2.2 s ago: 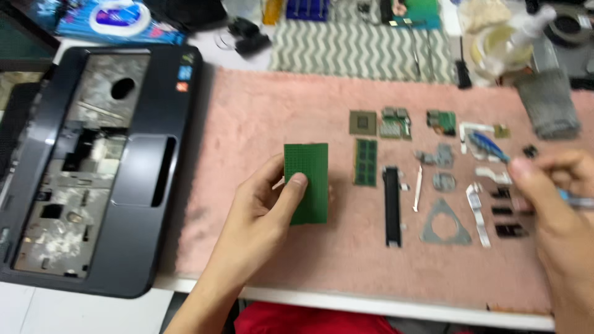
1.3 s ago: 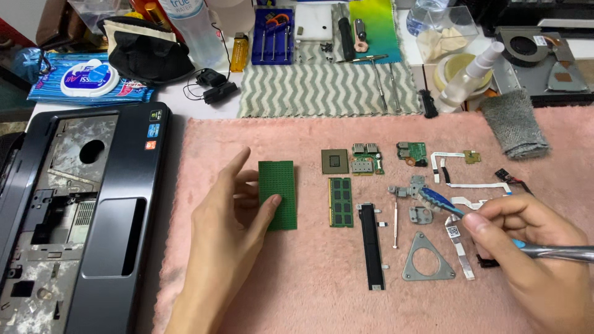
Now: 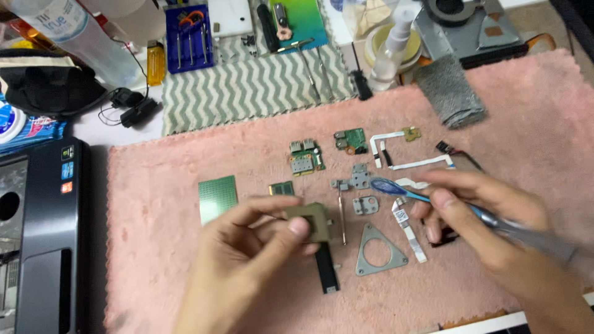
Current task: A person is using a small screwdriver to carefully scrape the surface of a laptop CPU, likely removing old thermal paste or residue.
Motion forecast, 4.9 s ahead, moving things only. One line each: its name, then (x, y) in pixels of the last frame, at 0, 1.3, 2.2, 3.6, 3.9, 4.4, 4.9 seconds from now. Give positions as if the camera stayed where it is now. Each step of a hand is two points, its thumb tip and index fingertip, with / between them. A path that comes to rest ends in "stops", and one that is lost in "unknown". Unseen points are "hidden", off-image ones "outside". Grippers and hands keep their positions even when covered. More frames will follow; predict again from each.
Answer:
blue and gray toothbrush: (478, 215) (360, 246) (382, 283) (328, 228) stops
square laptop CPU: (308, 224) (303, 257) (298, 258) (301, 264) (301, 265) stops
small silver screwdriver with black tip: (342, 216) (342, 216) (342, 216) (358, 248) (361, 245) (369, 253) (369, 257)
left hand: (300, 231)/(302, 206) (299, 297)/(293, 236) (298, 293)/(286, 235) (299, 304)/(291, 239) (298, 307)/(291, 241) (301, 304)/(291, 246) (301, 306)/(290, 248)
right hand: (434, 201)/(411, 174) (389, 216)/(367, 218) (361, 221)/(334, 205) (342, 251)/(357, 239) (345, 250)/(357, 236) (352, 263)/(365, 249) (352, 264)/(362, 252)

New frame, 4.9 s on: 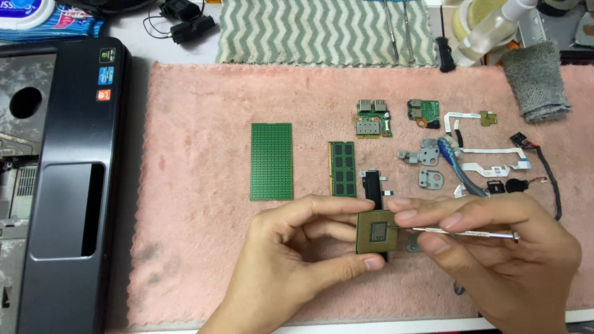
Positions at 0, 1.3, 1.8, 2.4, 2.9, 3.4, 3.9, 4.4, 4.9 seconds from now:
square laptop CPU: (377, 232) (378, 223) (379, 222) (379, 222) (380, 223) (383, 225) (347, 209) (351, 241) (350, 239)
small silver screwdriver with black tip: (462, 233) (476, 239) (476, 235) (472, 232) (475, 234) (479, 251) (546, 218) (475, 199) (518, 176)
left hand: (379, 270)/(371, 208) (374, 264)/(365, 201) (375, 263)/(365, 201) (377, 262)/(368, 200) (379, 264)/(369, 201) (380, 267)/(370, 200) (345, 242)/(326, 190) (347, 254)/(336, 214) (346, 255)/(338, 212)
right hand: (429, 237)/(450, 227) (441, 242)/(465, 229) (443, 243)/(463, 227) (439, 240)/(460, 224) (442, 241)/(462, 226) (438, 256)/(464, 244) (493, 213)/(513, 209) (460, 198)/(475, 194) (499, 192)/(516, 152)

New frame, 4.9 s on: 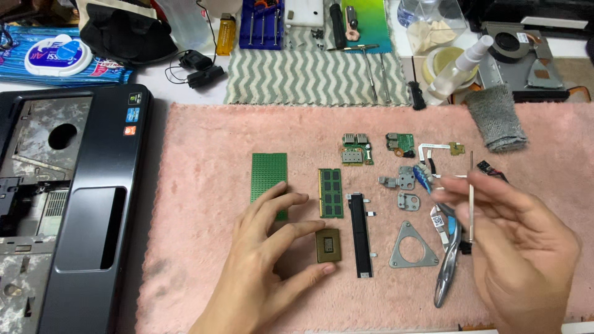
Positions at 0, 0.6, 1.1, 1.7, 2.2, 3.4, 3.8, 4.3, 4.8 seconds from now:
small silver screwdriver with black tip: (471, 198) (469, 244) (458, 248) (442, 249) (446, 261) (450, 281) (453, 283) (466, 294) (476, 299)
left hand: (332, 267)/(324, 229) (329, 268)/(321, 231) (332, 269)/(323, 231) (332, 273)/(322, 237) (333, 271)/(322, 239) (334, 269)/(327, 223) (392, 333)/(378, 249) outside/(403, 269) outside/(419, 282)
right hand: (462, 211)/(472, 178) (433, 234)/(459, 238) (419, 240)/(432, 235) (407, 246)/(405, 237) (413, 264)/(418, 252) (406, 282)/(421, 275) (405, 279)/(423, 277) (414, 284)/(433, 284) (426, 291)/(449, 285)

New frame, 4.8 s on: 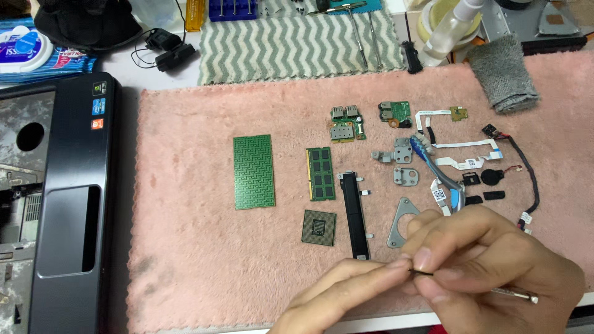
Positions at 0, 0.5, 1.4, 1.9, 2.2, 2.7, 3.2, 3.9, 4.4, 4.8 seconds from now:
small silver screwdriver with black tip: (475, 286) (475, 286) (436, 303) (424, 313) (424, 310) (422, 309) (423, 314) (418, 309) (344, 268) (432, 201)
left hand: outside/(410, 269) outside/(401, 271) (360, 293)/(380, 292) (363, 299)/(385, 306) (363, 298)/(377, 308) (363, 304)/(380, 303) (362, 310)/(382, 310) (357, 309)/(366, 311) (326, 266)/(326, 266) (313, 254)/(301, 220)
right hand: (419, 278)/(444, 272) (422, 279)/(445, 278) (381, 298)/(399, 302) (375, 311)/(391, 313) (375, 309)/(392, 309) (370, 305)/(392, 311) (373, 313)/(391, 318) (368, 313)/(388, 313) (349, 278)/(343, 273) (436, 213)/(424, 194)

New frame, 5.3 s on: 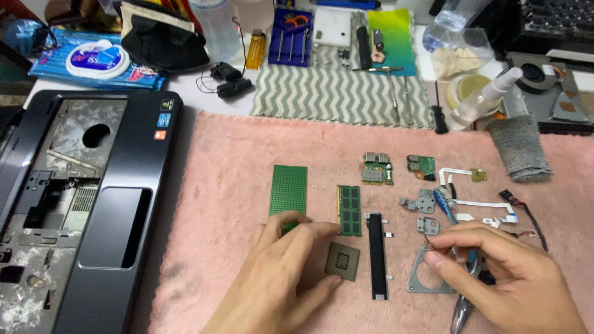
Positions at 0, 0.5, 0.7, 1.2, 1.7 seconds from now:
square laptop CPU: (343, 261) (343, 261) (343, 261) (324, 246) (308, 234)
small silver screwdriver with black tip: (430, 247) (421, 239) (411, 228) (382, 147) (357, 111)
right hand: (434, 259)/(430, 247) (421, 241)/(415, 215) (413, 236)/(403, 202) (377, 147)/(374, 122) (355, 108)/(353, 94)

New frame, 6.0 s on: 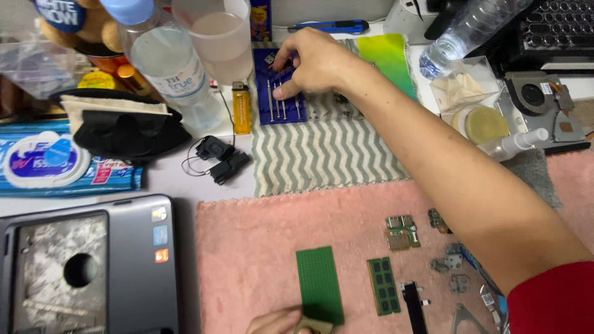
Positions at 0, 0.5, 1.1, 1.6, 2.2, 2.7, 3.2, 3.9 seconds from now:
square laptop CPU: hidden (312, 321) outside outside outside stops
small silver precision screwdriver: (283, 100) (360, 94) (502, 326) outside outside outside outside outside
right hand: (275, 99)/(276, 69) (339, 104)/(343, 82) outside/(470, 296) outside outside outside outside outside

